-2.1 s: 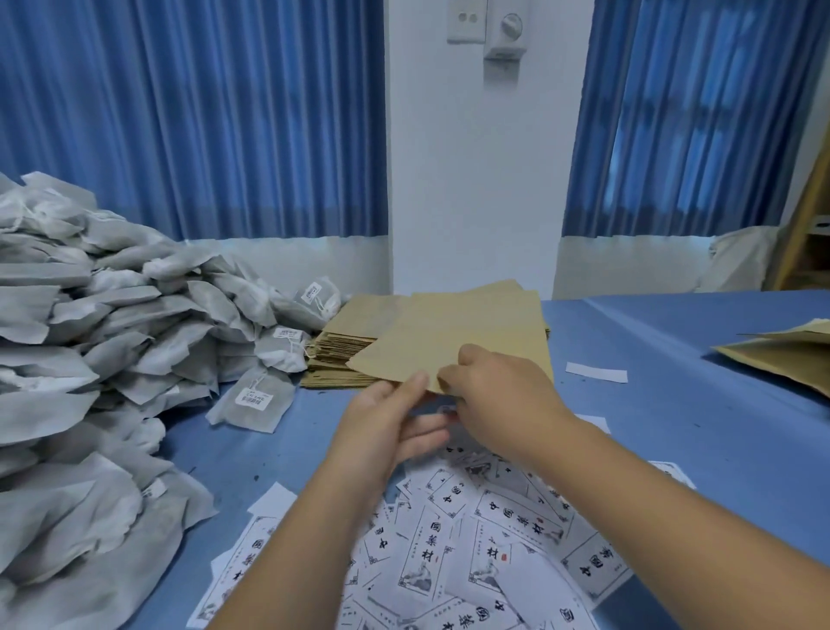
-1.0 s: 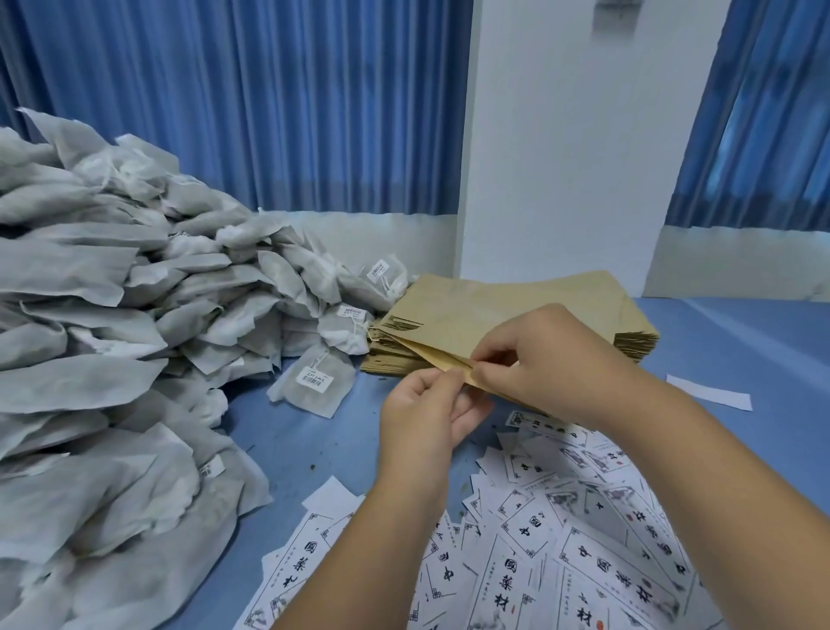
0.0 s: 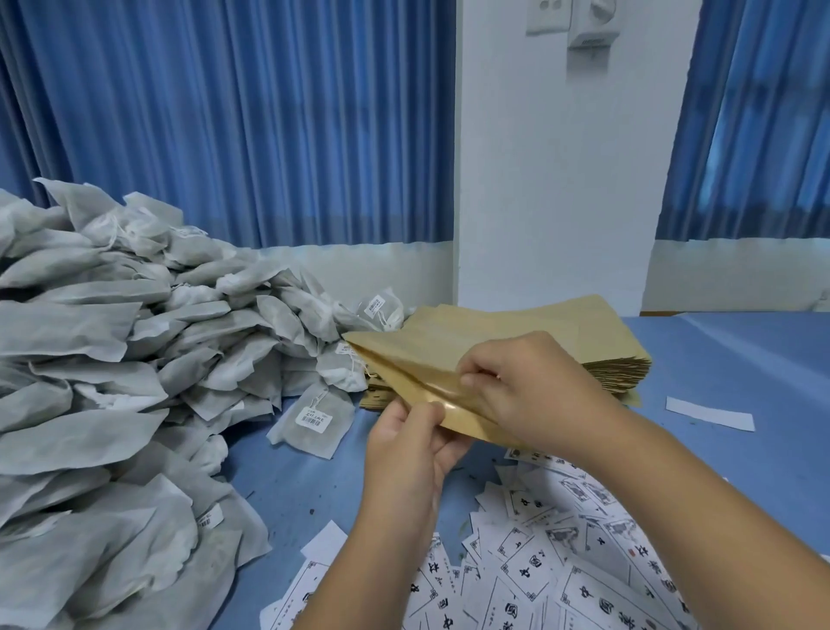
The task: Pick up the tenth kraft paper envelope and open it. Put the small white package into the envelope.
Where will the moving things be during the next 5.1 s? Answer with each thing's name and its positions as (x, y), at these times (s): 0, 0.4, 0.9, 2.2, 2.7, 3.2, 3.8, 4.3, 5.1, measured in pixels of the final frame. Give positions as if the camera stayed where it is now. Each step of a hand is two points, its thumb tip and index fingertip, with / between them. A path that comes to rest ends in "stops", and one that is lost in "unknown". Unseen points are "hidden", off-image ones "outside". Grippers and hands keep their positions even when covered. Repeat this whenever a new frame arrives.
kraft paper envelope: (473, 364) (467, 361) (459, 354) (480, 344) (444, 345) (439, 342) (444, 339) (450, 338) (488, 333)
small white sachet: hidden hidden hidden hidden hidden hidden (236, 270) (290, 265) (316, 224)
left hand: (444, 410)/(449, 395) (434, 414)/(436, 406) (423, 418)/(431, 397) (381, 423)/(380, 424) (396, 381)/(385, 370) (246, 295)/(240, 282) (236, 282)/(220, 269) (264, 272)/(275, 262) (285, 258)/(303, 234)
right hand: (463, 373)/(458, 388) (433, 399)/(444, 418) (449, 416)/(438, 416) (411, 401)/(408, 407) (425, 335)/(402, 341) (426, 330)/(407, 336) (438, 328)/(409, 326) (447, 323)/(412, 321) (468, 321)/(427, 318)

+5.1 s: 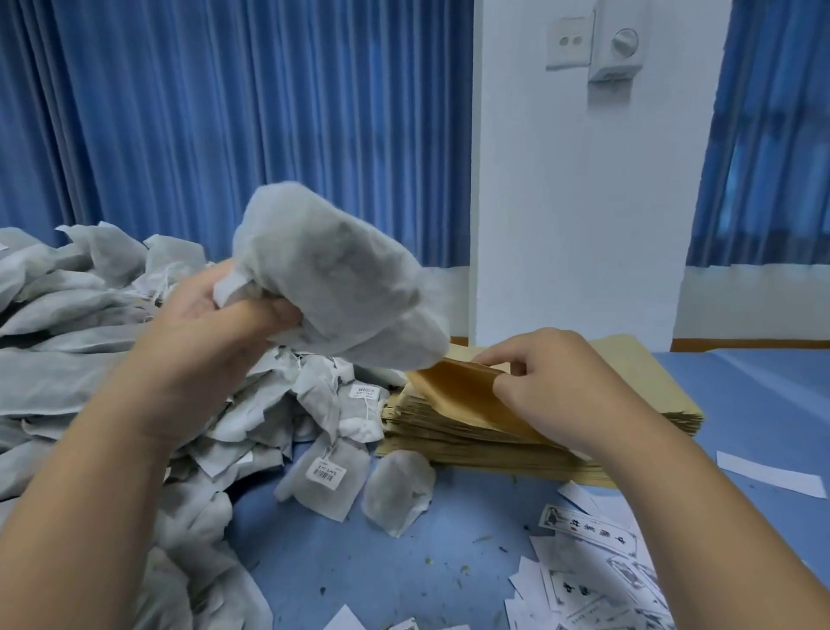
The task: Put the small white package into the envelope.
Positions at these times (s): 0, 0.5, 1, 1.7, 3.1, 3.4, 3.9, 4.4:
kraft paper envelope: (525, 394) (530, 395) (561, 395) (513, 407) (546, 403) (543, 404) (537, 407) (534, 401)
small white sachet: (337, 279) (419, 382) (472, 413) (478, 416) (500, 437) hidden hidden hidden
small white sachet with barcode tag: (326, 477) (326, 477) (326, 477) (326, 477) (405, 419) (437, 407) (452, 418) (472, 427)
small white sachet: (398, 491) (398, 491) (398, 491) (398, 491) (432, 399) (457, 385) (459, 412) (478, 426)
left hand: (302, 317)/(323, 291) (378, 379)/(425, 339) (470, 413)/(473, 390) (400, 357)/(403, 378) (428, 445)/(416, 433) (444, 401)/(431, 382) (435, 413)/(425, 390) (492, 444)/(463, 401)
right hand: (500, 377)/(457, 377) (488, 382)/(446, 387) (477, 369)/(441, 358) (503, 370)/(461, 341) (502, 382)/(472, 370) (497, 384)/(486, 390) (490, 379)/(442, 364) (490, 371)/(450, 367)

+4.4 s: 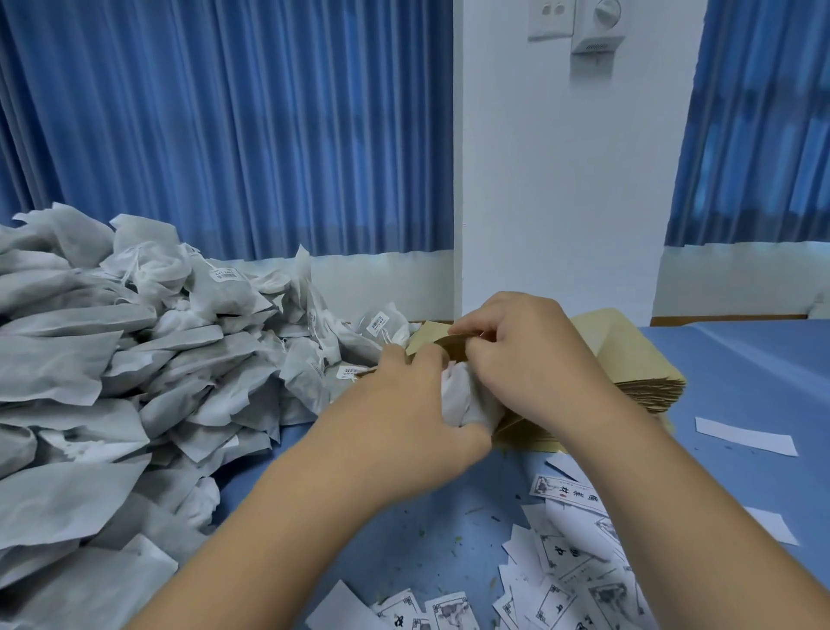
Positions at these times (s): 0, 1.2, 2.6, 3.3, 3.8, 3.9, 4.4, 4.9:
kraft paper envelope: (525, 370) (522, 360) (471, 343) (479, 375) (481, 368) (483, 368) (487, 371) (484, 364)
small white sachet with barcode tag: (464, 396) (483, 369) (460, 349) (464, 376) (472, 371) (475, 371) (477, 375) hidden
small white sachet: (469, 396) (493, 380) (464, 354) (466, 383) (475, 378) (477, 378) (478, 378) hidden
small white sachet with barcode tag: hidden hidden (304, 373) (321, 363) (320, 325) (348, 320) (434, 335) (455, 374)
left hand: (484, 413)/(454, 373) (495, 471)/(484, 370) (438, 389)/(444, 371) (332, 355)/(332, 343) (316, 331)/(308, 335) (314, 316)/(302, 316) (421, 354)/(439, 300) (438, 368)/(433, 357)
right hand: (480, 342)/(440, 340) (502, 297)/(481, 297) (493, 310)/(489, 320) (499, 326)/(478, 321) (509, 313)/(488, 314) (511, 312)/(491, 316) (508, 311)/(490, 317) (495, 309)/(478, 321)

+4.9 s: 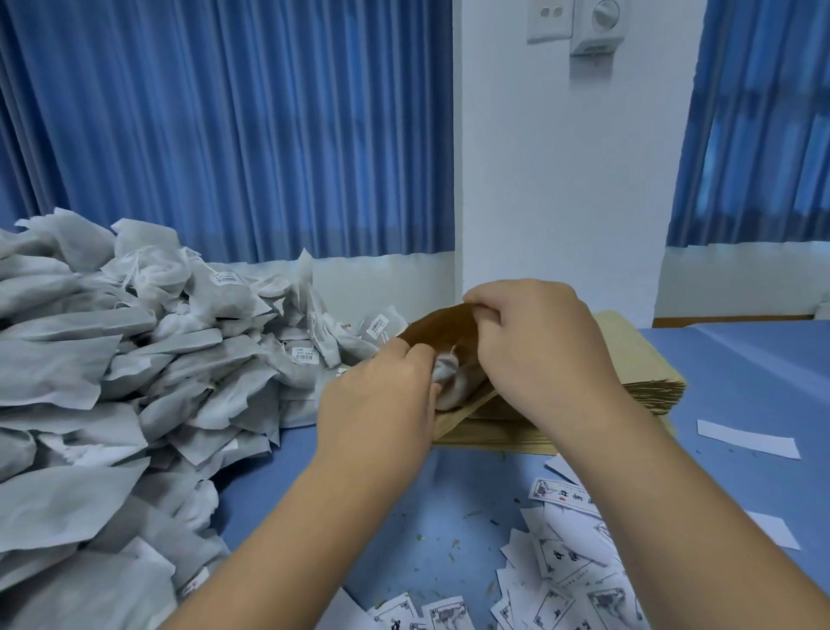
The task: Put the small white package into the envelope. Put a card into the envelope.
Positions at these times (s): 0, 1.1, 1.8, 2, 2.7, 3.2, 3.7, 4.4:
kraft paper envelope: (480, 366) (475, 388) (508, 392) (512, 397) (506, 389) (525, 379) (529, 396) (536, 464)
small white sachet with barcode tag: (451, 377) (444, 377) (467, 382) (471, 388) (486, 388) (501, 392) (494, 395) (501, 465)
white printed card: (568, 496) (568, 496) (571, 502) (571, 508) (562, 411) (542, 414) (523, 418) (526, 493)
left hand: (434, 371)/(430, 360) (413, 353)/(443, 346) (429, 374)/(466, 368) (435, 379)/(471, 373) (456, 377)/(489, 360) (477, 382)/(495, 361) (458, 389)/(496, 378) (429, 447)/(461, 436)
right hand: (491, 312)/(474, 324) (487, 323)/(476, 306) (570, 502)/(574, 503) (572, 500)/(592, 519) (591, 431)/(572, 416) (545, 432)/(530, 433) (602, 498)/(574, 481) (591, 548)/(575, 498)

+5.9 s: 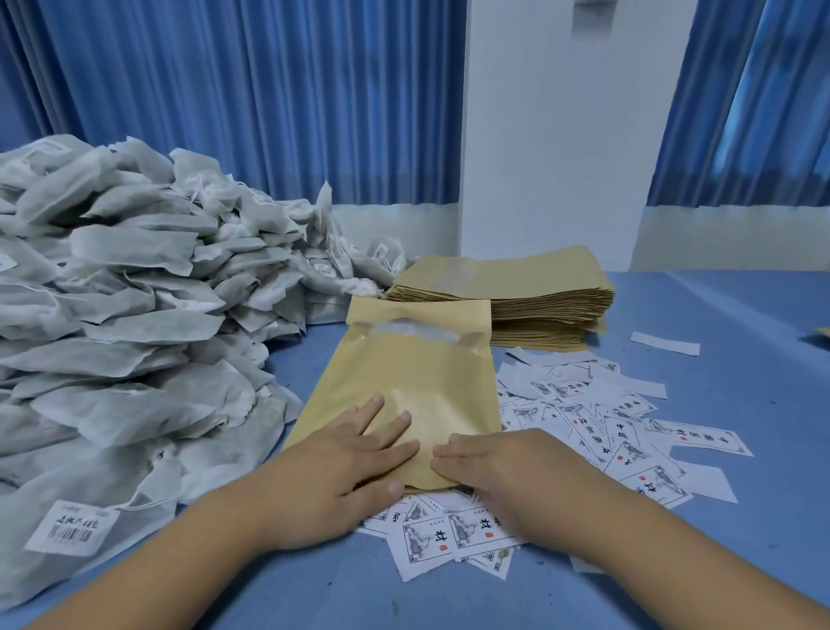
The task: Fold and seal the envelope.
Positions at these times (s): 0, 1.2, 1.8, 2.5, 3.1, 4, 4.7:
kraft paper envelope: (409, 390) (406, 383) (407, 386) (415, 382) (422, 383) (426, 375) (403, 384)
left hand: (400, 474)/(424, 426) (300, 432)/(297, 439) (308, 440)/(307, 448) (370, 477)/(368, 464) (404, 470)/(394, 463) (337, 413)/(331, 427) (330, 418)/(353, 396)
right hand: (472, 472)/(423, 456) (496, 446)/(493, 437) (503, 444)/(489, 436) (487, 453)/(474, 459) (482, 458)/(482, 465) (515, 415)/(493, 404) (465, 454)/(451, 430)

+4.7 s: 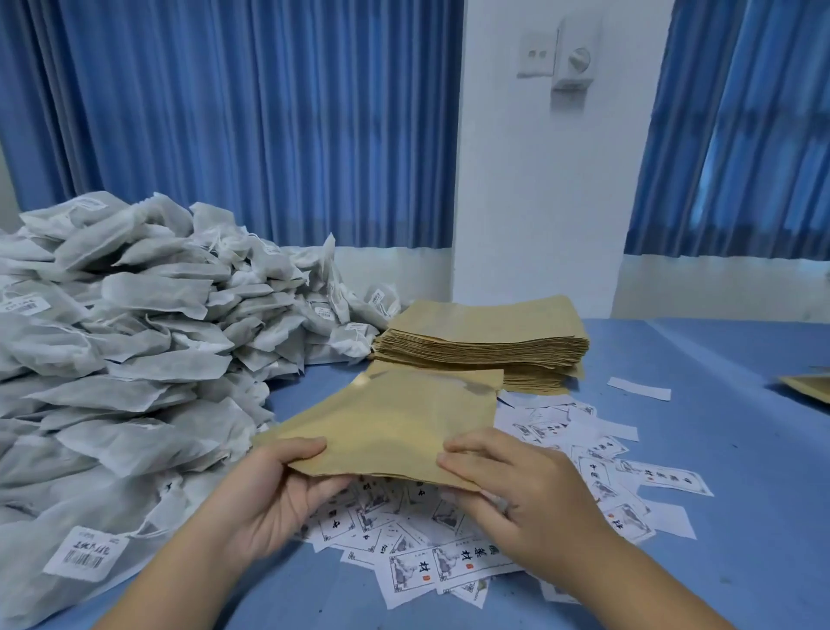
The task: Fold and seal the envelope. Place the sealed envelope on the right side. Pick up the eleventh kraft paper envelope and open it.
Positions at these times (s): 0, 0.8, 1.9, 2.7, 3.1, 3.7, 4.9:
kraft paper envelope: (396, 422) (719, 404) (754, 378) stops
kraft paper envelope: (486, 320) (486, 320) (486, 320) (474, 318) (470, 324) (452, 360) (440, 347)
left hand: (328, 451)/(349, 432) (708, 426)/(703, 422) (532, 364)/(539, 367) (404, 407)/(421, 407) (419, 379)/(424, 396) (398, 382)/(408, 379) (391, 362)/(408, 368)
right hand: (448, 484)/(436, 463) outside/(820, 439) (633, 405)/(614, 396) (556, 364)/(542, 354) (515, 365)/(518, 361) (471, 410)/(453, 403) (414, 376)/(414, 376)

